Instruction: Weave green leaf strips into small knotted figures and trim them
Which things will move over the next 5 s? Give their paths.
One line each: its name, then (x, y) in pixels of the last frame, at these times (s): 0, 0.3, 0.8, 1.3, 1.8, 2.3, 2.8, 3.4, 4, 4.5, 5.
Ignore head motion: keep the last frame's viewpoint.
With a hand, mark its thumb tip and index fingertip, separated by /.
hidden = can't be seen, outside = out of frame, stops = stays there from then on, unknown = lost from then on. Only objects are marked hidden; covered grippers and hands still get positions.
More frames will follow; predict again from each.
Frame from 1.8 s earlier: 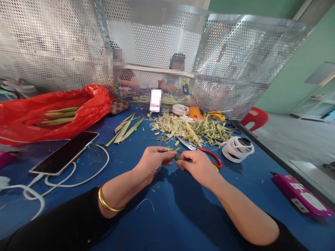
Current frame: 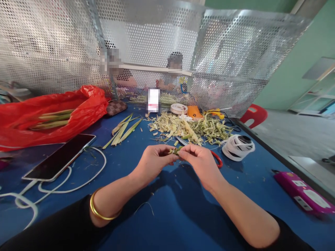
small woven green leaf figure: (176, 151) (174, 148) (176, 150) (177, 152) (179, 150) (177, 153) (177, 161) (177, 161) (174, 151) (180, 150) (176, 152)
left hand: (181, 156)/(180, 153) (177, 151)/(175, 152) (178, 155)/(177, 155) (179, 157)/(178, 148) (176, 149)/(175, 149) (183, 156)/(180, 155) (184, 160)/(182, 160) (183, 160)/(182, 161) (182, 155)/(174, 149) (181, 153)/(178, 153) (182, 160)/(177, 145)
right hand: (179, 151)/(179, 156) (193, 140)/(193, 149) (181, 151)/(184, 155) (182, 148)/(182, 150) (186, 145)/(188, 151) (183, 148)/(180, 149) (181, 151)/(180, 156) (181, 152)/(181, 155) (185, 145)/(183, 142) (186, 147)/(184, 141) (182, 148)/(181, 150)

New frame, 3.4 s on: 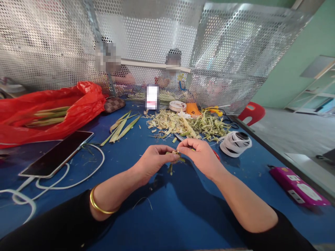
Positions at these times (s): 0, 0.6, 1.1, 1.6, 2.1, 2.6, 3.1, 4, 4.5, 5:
small woven green leaf figure: (175, 157) (172, 148) (178, 146) (174, 149) (171, 147) (165, 145) (161, 141) (162, 143) stops
scissors with yellow and red handles: (194, 148) (194, 148) (194, 148) (194, 148) (194, 148) (188, 144) (180, 152) (180, 153) (181, 153) (181, 150)
left hand: (181, 156)/(180, 157) (180, 151)/(173, 146) (179, 150)/(176, 149) (180, 156)/(175, 142) (172, 145)/(171, 144) (165, 139)/(164, 141) (160, 135)/(161, 136) (162, 137)/(163, 136) stops
right hand: (179, 148)/(179, 152) (183, 141)/(181, 138) (184, 143)/(182, 137) (180, 144)/(179, 146) (203, 155)/(199, 150) (198, 153)/(188, 138) (178, 161)/(179, 142) (178, 159)/(176, 141) (181, 157)/(177, 142) (180, 154)/(180, 139)

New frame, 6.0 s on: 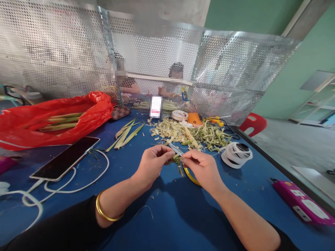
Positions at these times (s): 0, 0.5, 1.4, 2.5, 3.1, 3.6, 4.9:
small woven green leaf figure: (177, 160) (181, 150) (177, 159) stops
left hand: (176, 153)/(174, 155) (172, 147)/(174, 161) (181, 155)/(180, 160) (179, 155)/(177, 157) (179, 155)/(176, 160) (177, 153)/(174, 158) (180, 158)/(178, 162)
right hand: (182, 159)/(181, 163) (192, 155)/(185, 152) (182, 161)/(181, 166) (181, 158)/(180, 159) (181, 159)/(183, 163) (182, 158)/(180, 157) (183, 160)/(180, 159)

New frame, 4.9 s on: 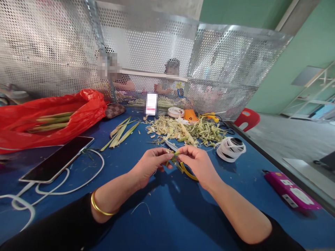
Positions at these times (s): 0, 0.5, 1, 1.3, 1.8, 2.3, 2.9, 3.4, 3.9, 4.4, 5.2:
small woven green leaf figure: (174, 156) (171, 163) (172, 157) (173, 158) (172, 158) (173, 160) (175, 162) (176, 157) stops
left hand: (175, 154)/(173, 159) (172, 157)/(173, 162) (174, 156)/(173, 159) (173, 159)/(173, 160) (173, 160)/(174, 160) (174, 161)/(174, 162) (179, 161)/(174, 162) (177, 159)/(173, 160) (169, 143)/(172, 154) (174, 155)/(171, 156) (169, 155)/(171, 156)
right hand: (179, 156)/(176, 156) (181, 157)/(176, 158) (176, 156)/(176, 159) (175, 159)/(178, 164) (175, 158)/(178, 163) (176, 157)/(177, 160) (181, 156)/(180, 160) (178, 153)/(177, 155) (182, 151)/(183, 151) stops

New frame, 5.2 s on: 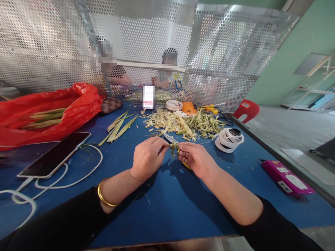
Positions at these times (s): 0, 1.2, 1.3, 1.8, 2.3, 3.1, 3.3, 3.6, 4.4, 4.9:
small woven green leaf figure: (174, 148) (172, 148) (172, 148) (172, 151) (168, 149) (160, 141) (158, 139) (144, 126) (138, 125) (139, 125)
scissors with yellow and red handles: (181, 151) (181, 151) (181, 151) (181, 151) (181, 151) (182, 147) (182, 148) (180, 142) (175, 148) (176, 148)
left hand: (166, 147)/(169, 149) (172, 146)/(171, 146) (169, 144)/(170, 146) (175, 150)/(173, 149) (176, 152)/(173, 150) (167, 144)/(164, 143) (165, 142)/(162, 141) (151, 131)/(149, 130) (147, 129)/(143, 126) (147, 129)/(145, 128)
right hand: (178, 146)/(180, 146) (178, 141)/(177, 144) (181, 137)/(178, 143) (174, 147)/(176, 146) (175, 150)/(175, 147) (193, 155)/(188, 147) (192, 156)/(186, 142) (181, 151)/(176, 138) (174, 158)/(171, 142) (175, 157)/(171, 143)

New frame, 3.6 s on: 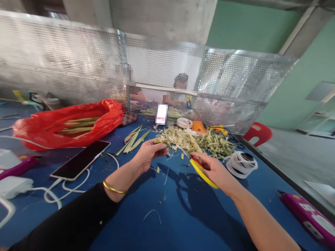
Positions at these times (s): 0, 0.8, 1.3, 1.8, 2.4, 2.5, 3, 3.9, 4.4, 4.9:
small woven green leaf figure: (161, 142) (157, 140) (157, 140) (156, 139) (157, 140) (157, 141) (158, 141) (183, 162) stops
scissors with yellow and red handles: (193, 160) (189, 166) (190, 166) (189, 165) (190, 164) (190, 164) (190, 164) (194, 180) stops
left hand: (168, 146)/(165, 145) (164, 144)/(161, 141) (164, 145)/(162, 143) (164, 143)/(163, 142) (165, 143)/(163, 143) (165, 144)/(164, 143) (165, 144)/(163, 143) (190, 166)/(185, 162) stops
right hand: (194, 170)/(189, 156) (188, 176)/(185, 159) (189, 175)/(185, 160) (188, 175)/(186, 158) (190, 172)/(187, 157) (190, 171)/(187, 158) (194, 171)/(188, 158) (191, 161)/(186, 170) (190, 165)/(189, 168) (191, 165)/(190, 169)

